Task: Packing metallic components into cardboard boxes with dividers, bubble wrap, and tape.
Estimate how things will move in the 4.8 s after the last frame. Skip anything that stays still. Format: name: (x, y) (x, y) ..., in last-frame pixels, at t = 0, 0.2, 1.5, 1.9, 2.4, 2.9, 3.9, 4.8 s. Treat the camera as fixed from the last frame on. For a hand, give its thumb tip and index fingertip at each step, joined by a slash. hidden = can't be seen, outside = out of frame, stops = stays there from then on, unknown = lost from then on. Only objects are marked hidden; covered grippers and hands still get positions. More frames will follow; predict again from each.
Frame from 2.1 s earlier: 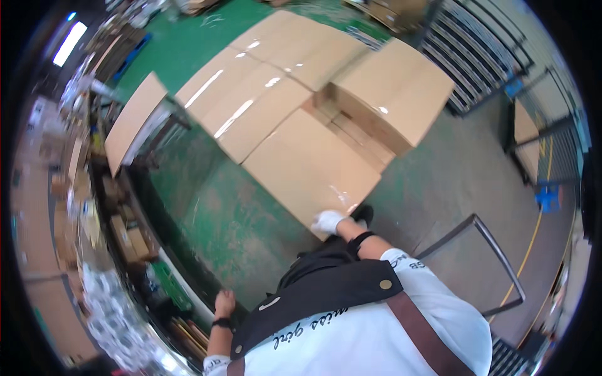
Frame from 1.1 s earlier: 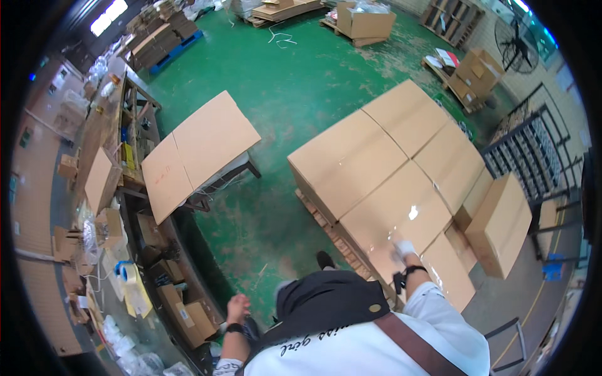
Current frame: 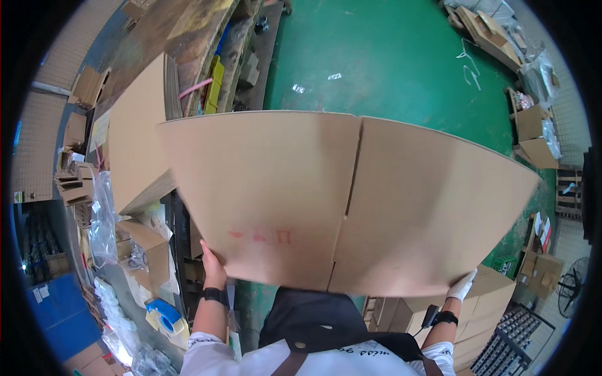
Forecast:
large cardboard box: (343, 207) (339, 267) (293, 242) (312, 215) (285, 223) (298, 192) (279, 208) (285, 207)
blue tape dispenser: (165, 315) (165, 315) (165, 315) (165, 315) (165, 315) (165, 315) (180, 344) (323, 227)
left hand: (202, 238)/(214, 234) (157, 253)/(183, 229) (162, 283)/(172, 234) (309, 271)/(320, 233) (304, 311)/(311, 281) (289, 172)/(281, 146) (283, 213)/(277, 193) (292, 203)/(297, 202)
right hand: (476, 266)/(466, 259) (513, 261)/(506, 248) (479, 265)/(475, 239) (356, 289)/(366, 224) (356, 210)/(341, 145) (311, 275)/(306, 245) (206, 355)/(150, 238) (353, 225)/(338, 199)

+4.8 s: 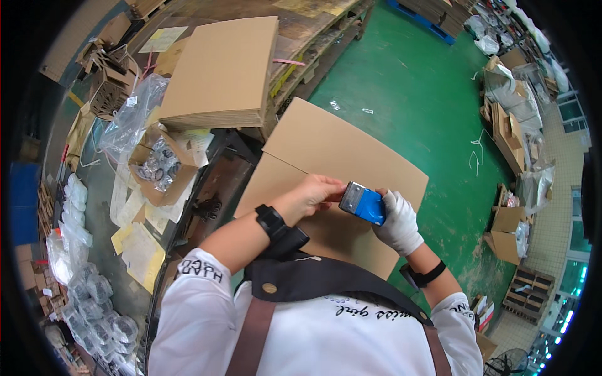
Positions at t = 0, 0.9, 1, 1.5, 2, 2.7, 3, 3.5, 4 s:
large cardboard box: (334, 183) (332, 184) (339, 183) (335, 190) (331, 190) (336, 190) (382, 159) (337, 202) (333, 188)
blue tape dispenser: (365, 203) (288, 167) (302, 167) (450, 253) (427, 241) (413, 229) (423, 246) (444, 288) (163, 249)
left hand: (343, 182)/(342, 184) (278, 147)/(277, 153) (289, 143)/(283, 160) (271, 135)/(262, 144) (272, 133)/(259, 142) (266, 128)/(270, 146) (230, 128)/(266, 136) (256, 166)/(254, 155) (193, 255)/(189, 248)
right hand: (377, 213)/(379, 191) (313, 175)/(324, 177) (321, 176)/(327, 184) (453, 251)/(451, 253) (417, 231)/(426, 233) (404, 218)/(405, 229) (420, 253)/(423, 253) (453, 280)/(445, 274) (327, 266)/(330, 246)

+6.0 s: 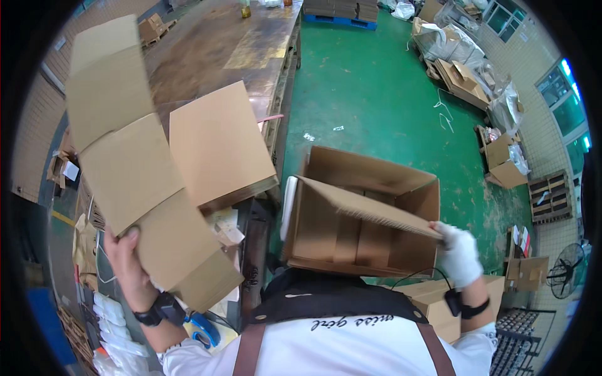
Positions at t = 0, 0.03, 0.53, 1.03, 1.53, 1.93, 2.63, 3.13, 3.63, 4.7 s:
flat cardboard liner sheet: (367, 207) (367, 210) (383, 203) (416, 243) (416, 243) hidden hidden hidden hidden hidden
cardboard grid divider: (136, 169) (149, 165) (274, 119) (459, 144) (373, 210) (374, 216) (362, 222) (338, 225) stops
left hand: (132, 233)/(125, 209) (143, 229)/(134, 202) (277, 203)/(264, 155) (423, 214)/(436, 153) (325, 188)/(314, 189) (330, 199)/(322, 186) (352, 219)/(345, 204) (289, 234)/(284, 231) (285, 276)/(274, 265) outside
right hand: (443, 243)/(437, 228) (441, 243)/(434, 228) (421, 233)/(416, 221) (448, 184)/(439, 131) (419, 259)/(413, 246) (410, 246)/(412, 243) (377, 232)/(385, 202) (430, 227)/(429, 219) (434, 210)/(440, 198) outside

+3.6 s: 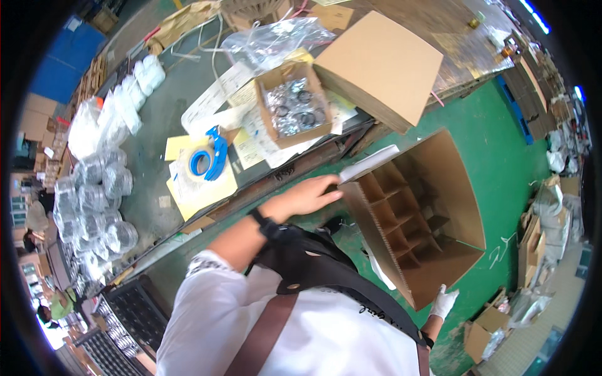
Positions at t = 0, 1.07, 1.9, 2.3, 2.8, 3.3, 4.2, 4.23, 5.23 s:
bubble-wrapped metal component: hidden (61, 236) (144, 174) (432, 165) (409, 161) stops
bubble-wrapped metal component: (120, 236) (116, 245) (133, 239) (215, 149) (398, 169) (388, 175) stops
bubble-wrapped metal component: hidden (53, 210) (53, 210) (53, 210) (53, 210) (53, 210) (53, 210) (51, 208) (405, 173)
bubble-wrapped metal component: hidden (81, 236) hidden hidden hidden hidden (102, 225) (101, 223) hidden
left hand: (334, 195)/(332, 179) (153, 234)/(148, 233) (139, 231)/(138, 227) (204, 183)/(201, 154) (391, 188)/(392, 182) (393, 203)/(393, 194) (102, 241)/(100, 237) (102, 237)/(101, 234) (115, 228)/(106, 216)
right hand: (447, 285)/(457, 283) (62, 244)/(64, 238) (153, 173)/(170, 143) (434, 169)/(439, 167) (406, 167)/(411, 163) (482, 244)/(476, 230) (58, 214)/(61, 209) (55, 211)/(58, 206) (415, 174)/(445, 165)

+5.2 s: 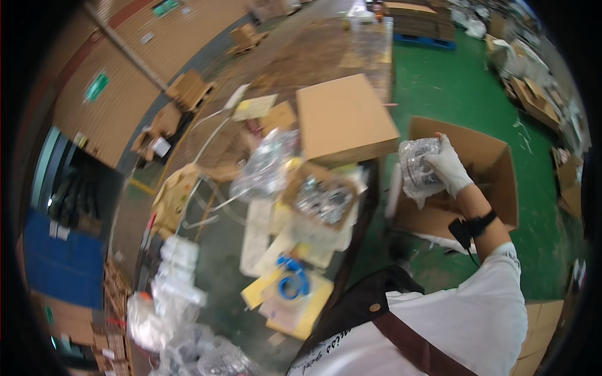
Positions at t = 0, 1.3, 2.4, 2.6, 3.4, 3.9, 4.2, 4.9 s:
bubble-wrapped metal component: (420, 167) (437, 169) stops
bubble-wrapped metal component: outside outside outside outside (157, 374) (443, 161) (444, 183) (436, 193)
bubble-wrapped metal component: hidden hidden outside outside outside (279, 334) (373, 184) (438, 210)
left hand: (243, 375)/(226, 372) (410, 227)/(402, 218) outside outside outside (212, 369)/(205, 373) (371, 213)/(344, 194) (441, 230)/(437, 222)
right hand: (426, 161)/(434, 137) (450, 168)/(445, 161) (242, 351)/(244, 346) outside (153, 375)/(142, 362) (445, 152)/(454, 139) (443, 175)/(440, 163) (514, 160)/(510, 156)

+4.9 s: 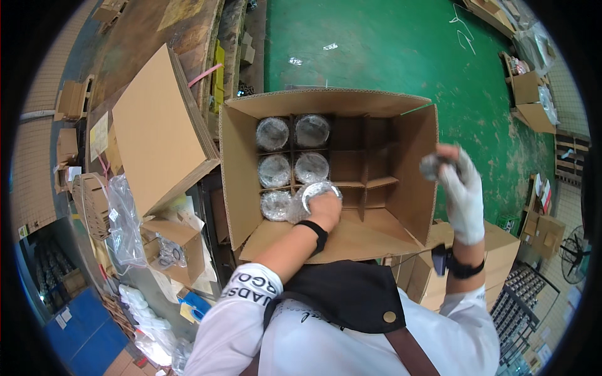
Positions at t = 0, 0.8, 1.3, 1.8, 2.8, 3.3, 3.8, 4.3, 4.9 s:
bubble-wrapped metal component: outside outside outside (202, 371) (365, 122) (354, 129) (352, 126) hidden hidden
bubble-wrapped metal component: (221, 374) (221, 374) (225, 367) (233, 363) (230, 246) (348, 168) (347, 165) hidden hidden
bubble-wrapped metal component: (195, 357) (195, 357) (195, 357) (195, 357) (195, 357) (195, 357) (195, 357) (195, 357) (203, 346)
left hand: (332, 210)/(326, 198) (209, 345)/(204, 349) (236, 363)/(230, 365) (239, 355)/(235, 359) (245, 272)/(219, 248) (354, 188)/(347, 176) (369, 206)/(362, 186) (202, 343)/(194, 347) (212, 342)/(209, 343)
right hand: (440, 166)/(436, 147) (286, 249)/(286, 230) outside outside (359, 121)/(369, 109) (358, 116)/(358, 107) (438, 223)/(438, 200) (236, 305)/(229, 299) (177, 363)/(177, 363)

